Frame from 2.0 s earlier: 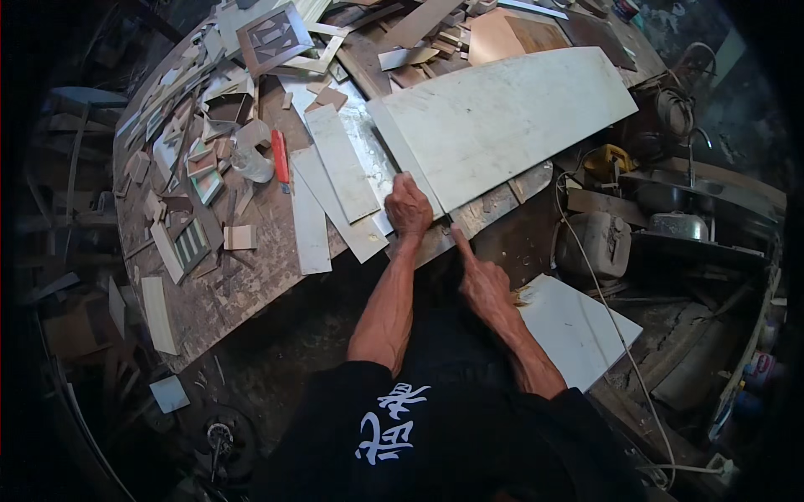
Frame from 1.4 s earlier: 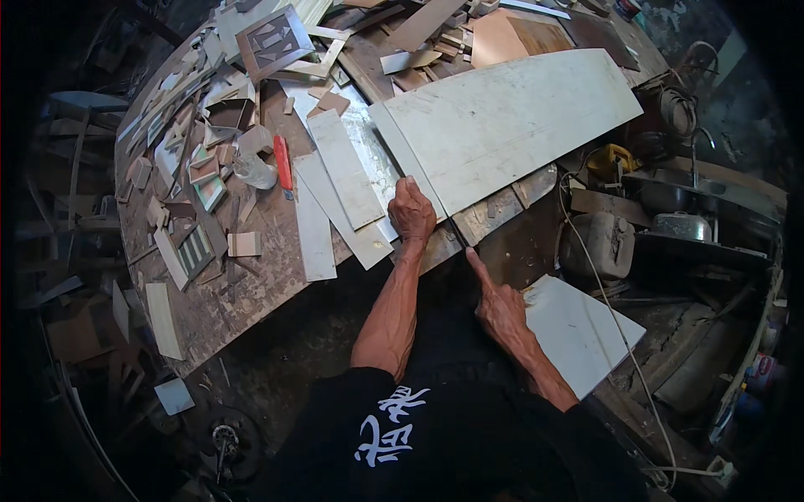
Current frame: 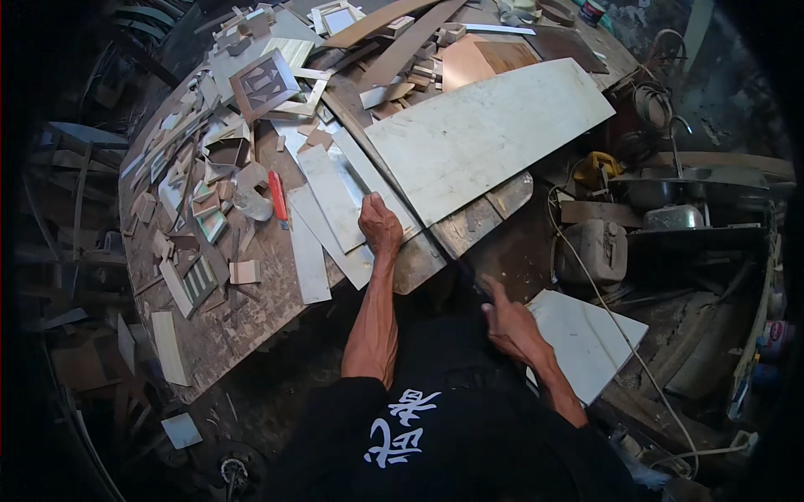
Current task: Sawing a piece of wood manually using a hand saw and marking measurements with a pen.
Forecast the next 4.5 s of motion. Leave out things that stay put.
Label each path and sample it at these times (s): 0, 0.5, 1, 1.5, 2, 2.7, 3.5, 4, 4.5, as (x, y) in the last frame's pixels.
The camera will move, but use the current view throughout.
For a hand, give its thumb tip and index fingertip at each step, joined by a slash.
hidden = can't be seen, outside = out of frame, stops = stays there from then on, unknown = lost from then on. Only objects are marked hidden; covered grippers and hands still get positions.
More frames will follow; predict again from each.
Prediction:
blue hand saw with black handle: (462, 269) (484, 176) (459, 142) (458, 134) (461, 131) (467, 127) (470, 125) (488, 125) (552, 135)
narrow white wood strip: (373, 182) (359, 165) (356, 168) (386, 162) (322, 199) (317, 187) stops
left hand: (375, 195)/(380, 203) (357, 180)/(358, 197) (353, 191)/(366, 189) (375, 195)/(390, 189) (337, 222)/(313, 226) (447, 188)/(430, 165) (424, 160)/(400, 142) (388, 206)/(377, 209) (419, 230)/(388, 224)
right hand: (490, 310)/(488, 280) (500, 213)/(506, 201) (482, 168)/(484, 148) (485, 155)/(482, 136) (486, 153)/(484, 136) (488, 150)/(488, 136) (488, 147)/(490, 135) (495, 141)/(496, 139) (541, 157)/(547, 161)

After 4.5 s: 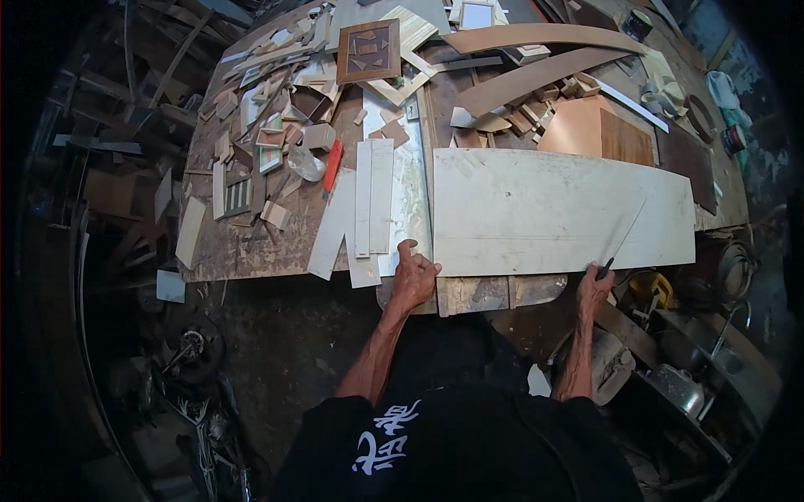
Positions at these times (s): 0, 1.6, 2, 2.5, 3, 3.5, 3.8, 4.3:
large white board: (567, 213) (535, 219) (535, 219) (542, 209) stops
blue hand saw with black handle: (618, 248) (502, 254) (436, 226) (430, 212) (432, 211) (431, 208) (430, 208) (432, 197)
left hand: (436, 267)/(414, 244) (393, 232)/(392, 251) (411, 174)/(407, 169) (413, 153)/(416, 156) (425, 155)/(420, 164) stops
right hand: (594, 263)/(599, 269) (498, 297)/(503, 280) (446, 274)/(450, 234) (440, 265)/(443, 221) (442, 263)/(445, 219) (439, 263)/(444, 216) (437, 258)/(442, 213) (438, 244)/(441, 200)

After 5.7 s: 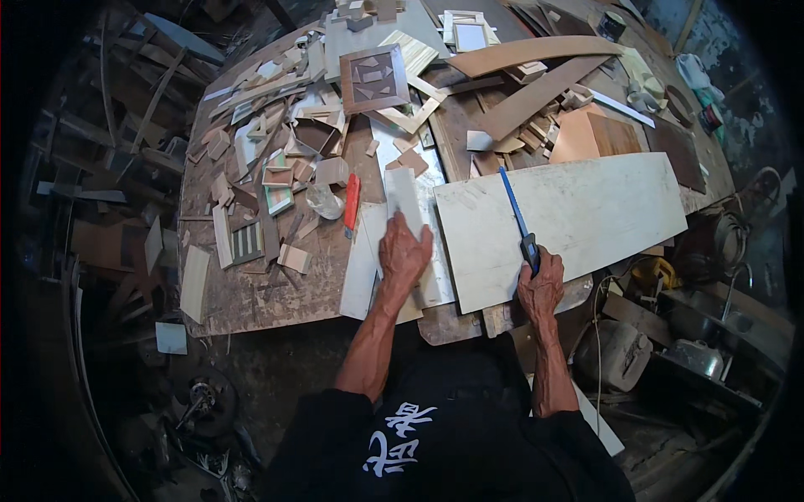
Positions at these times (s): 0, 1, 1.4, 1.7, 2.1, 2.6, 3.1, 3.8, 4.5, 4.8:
blue hand saw with black handle: (521, 226) (518, 236) (518, 236) (518, 236) (518, 236) (518, 236) (518, 236) (518, 236) (532, 226) (531, 185)
narrow white wood strip: (408, 216) (453, 248) stops
left hand: (425, 228)/(405, 220) (453, 236)/(437, 224) (453, 238)/(436, 220) (453, 236)/(435, 217) (453, 235)/(441, 244) (455, 236)/(447, 245) (459, 233)/(449, 239) (451, 232)/(435, 215) (454, 238)/(452, 247) (454, 239)/(453, 248)
right hand: (529, 266)/(542, 248) (460, 313)/(473, 283) (461, 309)/(474, 281) (463, 308)/(474, 281) (480, 292)/(488, 275) (486, 300)/(496, 288) (465, 307)/(482, 294) (464, 309)/(481, 296) (536, 255)/(548, 249) (556, 211)/(561, 196)

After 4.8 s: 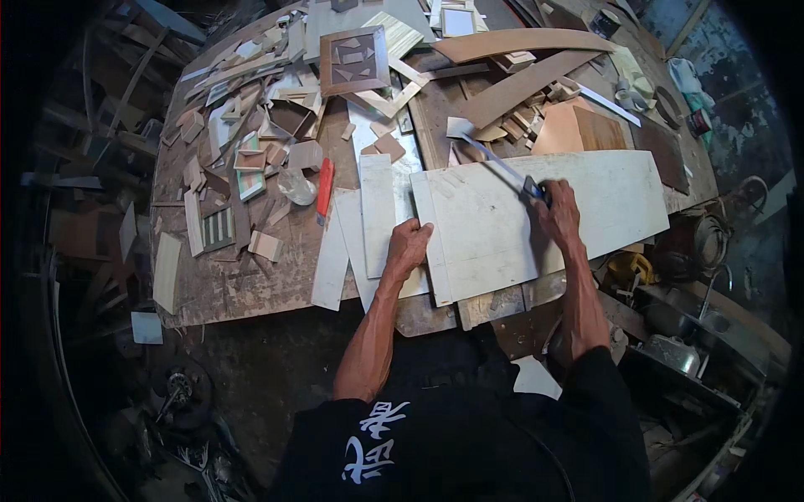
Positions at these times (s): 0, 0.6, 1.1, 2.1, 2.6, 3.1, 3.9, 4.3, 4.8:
large white board: (548, 218) (548, 218) (548, 218) (556, 175) (564, 164) (562, 159) (546, 206) (544, 209) (547, 215)
blue hand saw with black handle: (513, 174) (468, 147) (468, 143) hidden hidden hidden hidden (477, 146) (477, 146)
narrow white wood strip: (432, 238) (431, 237) (430, 238) (460, 188) (472, 170) (469, 170) (436, 227) (433, 234) (431, 238)
left hand: (431, 227)/(429, 236) (426, 226)/(421, 242) (429, 224)/(428, 240) (455, 142)/(451, 151) (469, 114)/(460, 120) (473, 110)/(463, 118) (435, 204)/(435, 220) (431, 215)/(431, 226) (415, 224)/(390, 218)
right hand: (537, 203)/(543, 188) (500, 155)/(498, 142) (507, 153)/(501, 142) (520, 292)/(525, 295) (517, 250)/(526, 252) (531, 251)/(528, 248) outside (498, 483)/(456, 476) (493, 394)/(466, 355)

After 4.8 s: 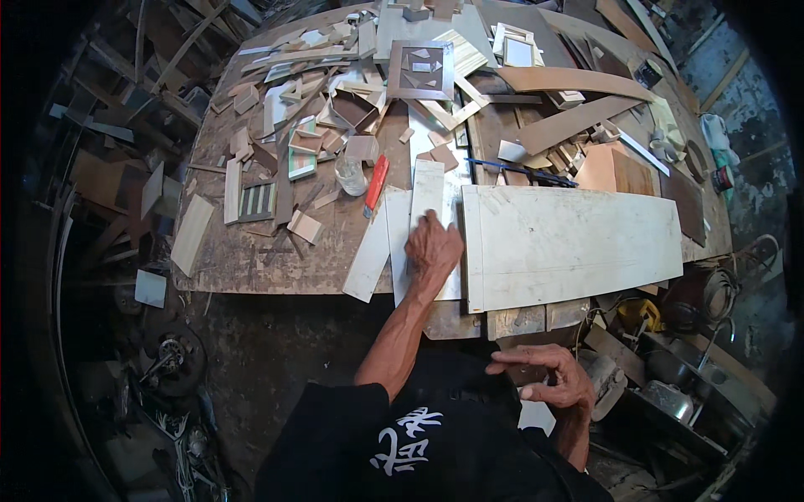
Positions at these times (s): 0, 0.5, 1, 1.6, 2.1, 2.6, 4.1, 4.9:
wider white rectangular wood slat: (427, 211) (407, 206) (384, 226) stops
black pen: hidden hidden (415, 210) (419, 202) (521, 248) (506, 211) (508, 257) (521, 296)
left hand: (458, 234)/(434, 224) (423, 239)/(377, 211) (400, 256)/(361, 231) (419, 225)/(408, 222) (474, 254)/(465, 230) (462, 254)/(456, 263) (466, 251)/(463, 259) (464, 248)/(457, 251)
right hand: (520, 395)/(500, 356) (513, 353)/(501, 321) (494, 313)/(492, 294) (505, 298)/(505, 301) (518, 243)/(507, 243) (498, 205)/(495, 199) (505, 251)/(500, 252) (516, 289)/(510, 302)

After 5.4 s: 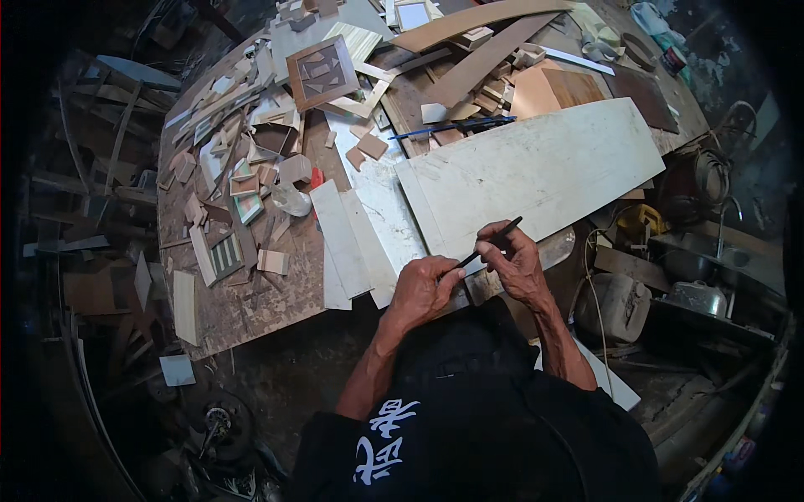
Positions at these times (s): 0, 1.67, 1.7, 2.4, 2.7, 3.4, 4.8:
blue hand saw with black handle: (454, 125) (454, 125) (454, 125) (454, 125) (454, 125) (454, 129) (481, 194)
narrow white wood strip: (425, 220) (425, 220) (425, 220) (425, 220) (425, 220) (380, 216) (384, 235)
left hand: (461, 272)/(457, 273) (443, 480)/(453, 473) (443, 483)/(453, 477) (425, 465)/(434, 459) (432, 239)/(423, 226) (392, 225)/(370, 220) (478, 260)/(477, 267)
right hand: (482, 244)/(481, 240) outside/(518, 492) outside/(507, 492) outside/(484, 466) (470, 188)/(474, 190) (443, 136)/(438, 131) (492, 178)/(478, 168)

